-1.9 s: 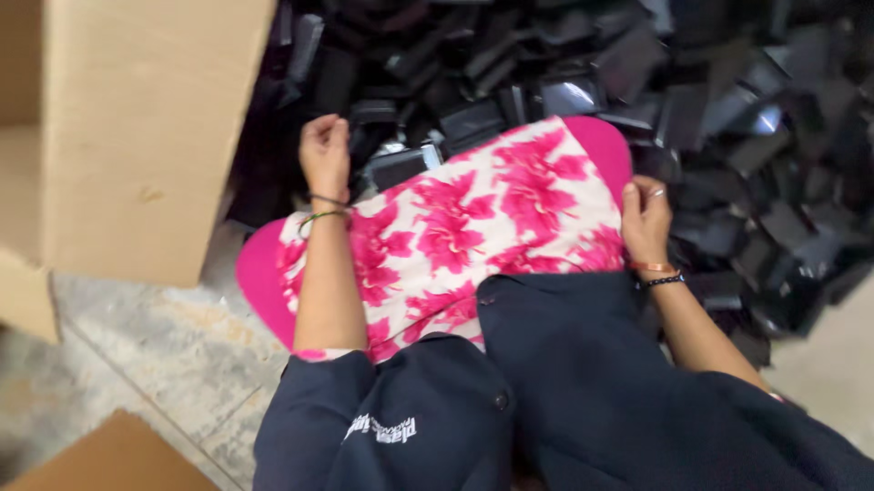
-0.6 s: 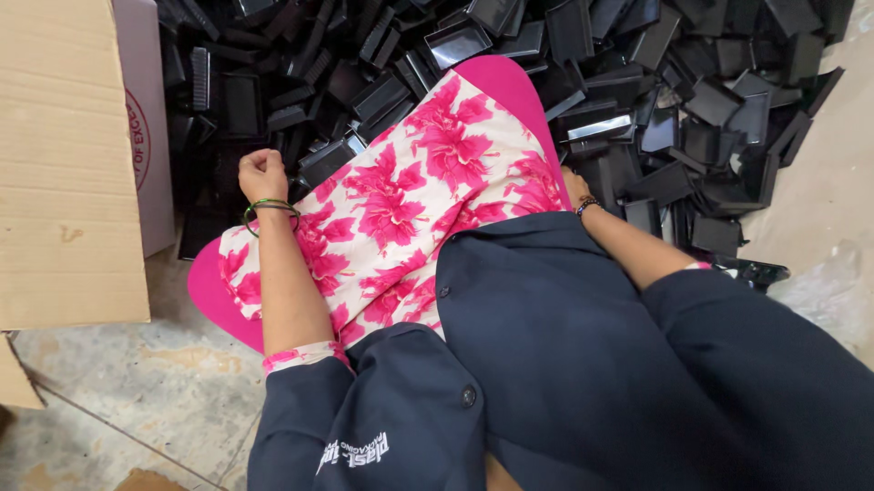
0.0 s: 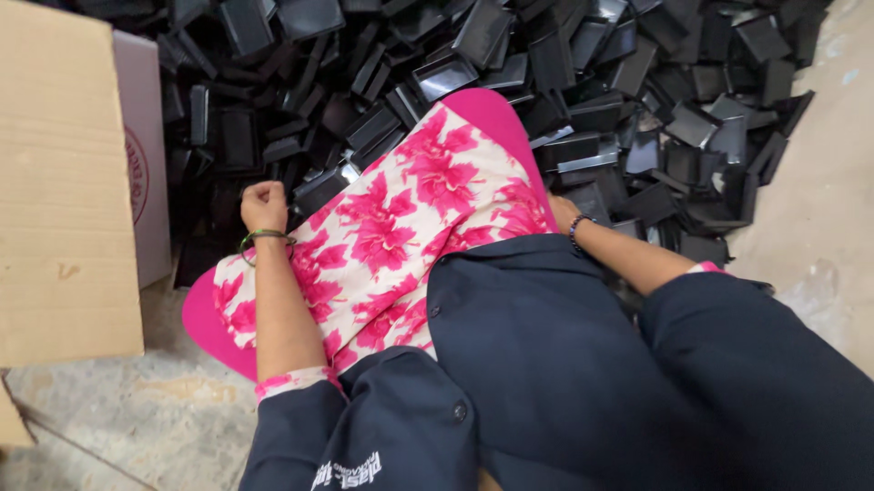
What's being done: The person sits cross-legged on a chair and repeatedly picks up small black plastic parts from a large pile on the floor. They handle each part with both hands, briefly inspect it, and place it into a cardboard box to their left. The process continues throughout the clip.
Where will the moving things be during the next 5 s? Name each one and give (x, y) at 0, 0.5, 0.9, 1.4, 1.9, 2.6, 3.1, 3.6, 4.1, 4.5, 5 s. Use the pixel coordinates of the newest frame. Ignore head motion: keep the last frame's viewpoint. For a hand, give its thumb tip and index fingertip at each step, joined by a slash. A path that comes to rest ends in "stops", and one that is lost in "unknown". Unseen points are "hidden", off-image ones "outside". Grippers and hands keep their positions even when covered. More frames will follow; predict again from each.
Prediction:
black plastic case: hidden (548, 179) (476, 32) (497, 56) (497, 56) (382, 36) (361, 64) (278, 211) (319, 207) (309, 206) (301, 212)
black plastic case lid: hidden hidden hidden hidden hidden hidden hidden (305, 128) (303, 123) (297, 169) (300, 203)
left hand: (278, 166)/(273, 170) (281, 171)/(275, 174) (281, 179)/(275, 181) (294, 177)/(286, 178) (328, 190)/(302, 182) (339, 192)/(297, 177) (310, 169)/(283, 163) (257, 192)/(234, 180) (284, 175)/(287, 165) (256, 180)/(288, 166) (234, 207)/(279, 186)
right hand: (518, 206)/(522, 185) (545, 197)/(544, 194) (482, 59)/(478, 49) (581, 100)/(617, 85) (541, 65)/(547, 67) (360, 38)/(366, 15) (362, 61)/(357, 39) (299, 122)/(300, 118) (316, 121)/(305, 95) (309, 194)/(302, 149) (310, 235)/(293, 189)

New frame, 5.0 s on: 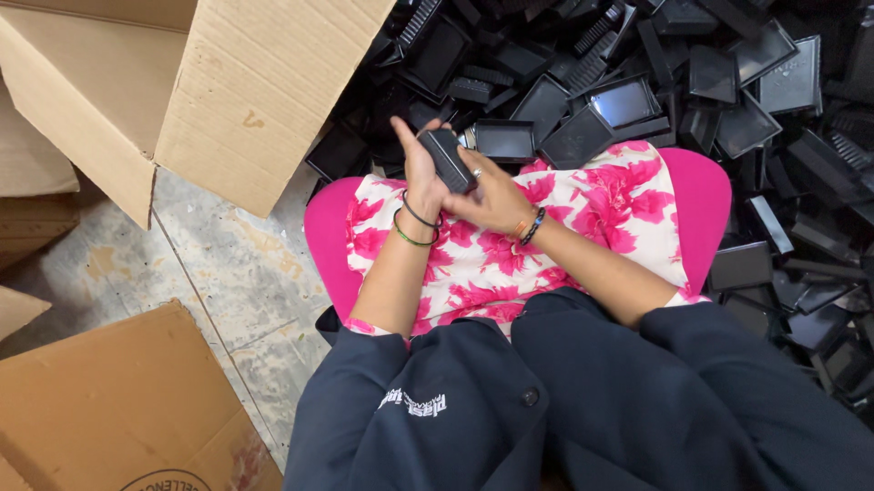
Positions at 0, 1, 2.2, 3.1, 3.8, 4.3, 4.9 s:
black ribbed plastic case: hidden (546, 92) (463, 167) (465, 150) (422, 142) hidden hidden
left hand: (394, 120)/(441, 121) (472, 146)/(453, 127) (461, 117)/(464, 115) (424, 115)/(455, 109) (424, 140)/(372, 129) (477, 123)/(464, 109) (434, 101)/(434, 98)
right hand: (451, 196)/(463, 145) (561, 76)/(565, 72) (490, 158)/(483, 123) (465, 173)/(470, 132) (490, 170)/(492, 136) (535, 68)/(530, 67) (464, 146)/(464, 144)

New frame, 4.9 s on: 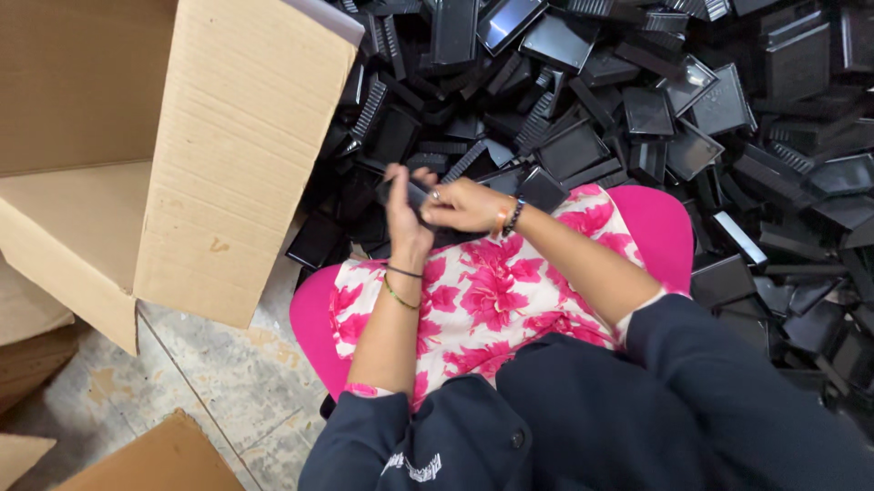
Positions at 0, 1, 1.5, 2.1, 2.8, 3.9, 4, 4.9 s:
black plastic case: (415, 196) (440, 169) (437, 198) (424, 193) (156, 147) stops
glossy black plastic case: (511, 20) (511, 20) (511, 20) (511, 20) (494, 71) (462, 171) (458, 172) (449, 195)
left hand: (396, 172)/(396, 168) (417, 170)/(433, 164) (403, 173)/(417, 161) (429, 183)/(408, 179) (466, 184)/(422, 153) (445, 169)/(458, 164) (443, 170)/(451, 164) (410, 170)/(435, 173)
right hand: (429, 212)/(430, 208) (441, 203)/(451, 157) (435, 226)/(442, 191) (450, 209)/(444, 187) (495, 100)/(499, 84) (500, 169)/(505, 155) (472, 196)/(487, 157) (461, 220)/(468, 190)

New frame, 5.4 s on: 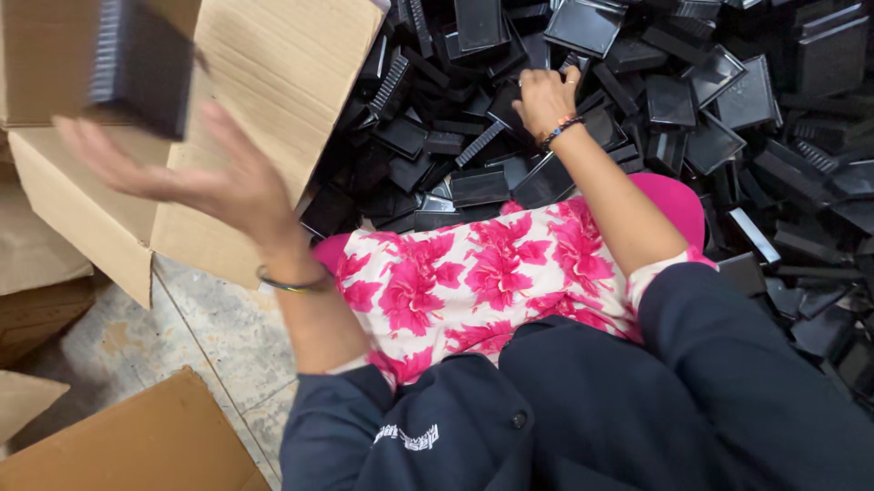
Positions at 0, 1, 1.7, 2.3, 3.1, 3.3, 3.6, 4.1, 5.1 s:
black ribbed plastic case: hidden (446, 160) (482, 167) (466, 163) (454, 168) (459, 171) (460, 168) (466, 184) hidden
left hand: (221, 114)/(117, 135) (422, 137)/(461, 138) (451, 138)/(468, 131) (439, 132)/(455, 129) (422, 140)/(443, 138) (426, 137)/(441, 143) (430, 141)/(447, 147) (463, 157)/(440, 161) (466, 143)/(461, 142)
right hand: (511, 102)/(520, 74) (533, 199)/(521, 156) (477, 162)/(489, 134) (475, 182)/(470, 151) (458, 196)/(460, 157) (459, 200)/(466, 156) (466, 190)/(472, 162) (479, 193)/(479, 173) (488, 51)/(504, 22)

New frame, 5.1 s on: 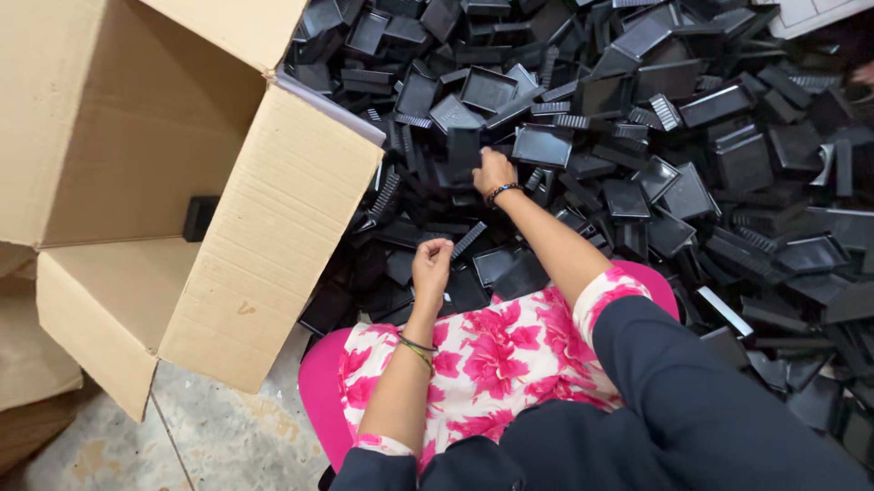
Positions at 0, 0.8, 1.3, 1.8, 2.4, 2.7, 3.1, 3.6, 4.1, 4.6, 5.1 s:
black plastic case: (464, 150) (477, 228) (456, 249) (452, 270) (453, 273) (450, 272) (438, 260) (306, 274) (242, 319) (236, 382) (230, 442)
black plastic case: hidden hidden hidden hidden hidden hidden hidden hidden hidden (507, 243) (482, 254)
left hand: (453, 238)/(448, 238) (473, 252)/(450, 235) (440, 242)/(440, 232) (404, 248)/(435, 239) (412, 243)/(432, 229) (414, 246)/(425, 233) (435, 250)/(427, 230) (317, 249)/(266, 252) (430, 196)/(419, 183) (431, 159)/(406, 149) (479, 271)/(466, 242)
right hand: (466, 164)/(478, 142) (471, 232)/(483, 236) (475, 263)/(474, 249) (459, 265)/(466, 249) (452, 286)/(453, 257) (453, 284)/(451, 256) (458, 273)/(452, 254) (457, 229)/(465, 196) (484, 191)/(481, 180) (496, 255)/(510, 227) (480, 258)/(487, 228)

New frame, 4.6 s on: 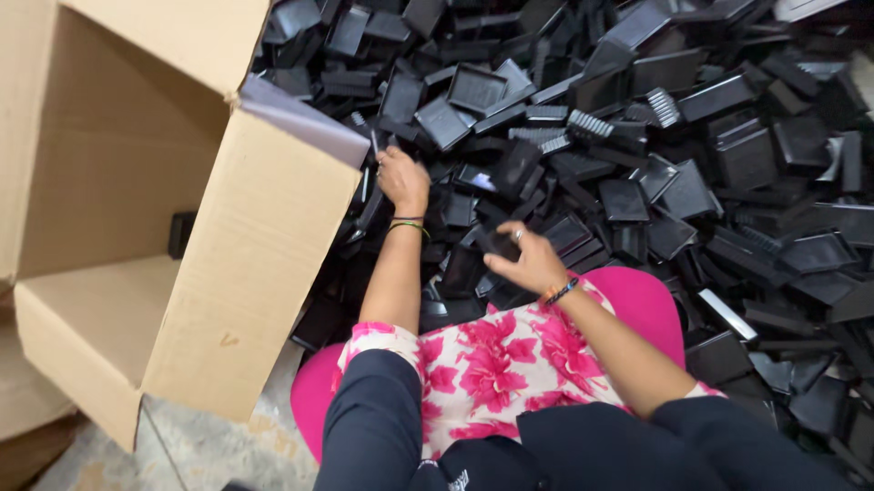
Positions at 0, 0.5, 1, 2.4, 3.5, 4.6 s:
black plastic case: (227, 398) (225, 460) outside stops
black plastic case: (500, 245) (475, 258) (459, 306) hidden hidden (403, 404)
left hand: (419, 160)/(393, 150) (472, 276)/(458, 246) (422, 280)/(437, 264) (318, 383)/(262, 379) (352, 369)/(335, 350) (393, 401)/(383, 386)
right hand: (489, 259)/(503, 228) (473, 262)/(479, 231) (455, 324)/(454, 285) (383, 322)/(372, 293) (500, 281)/(499, 268) (437, 381)/(417, 348)

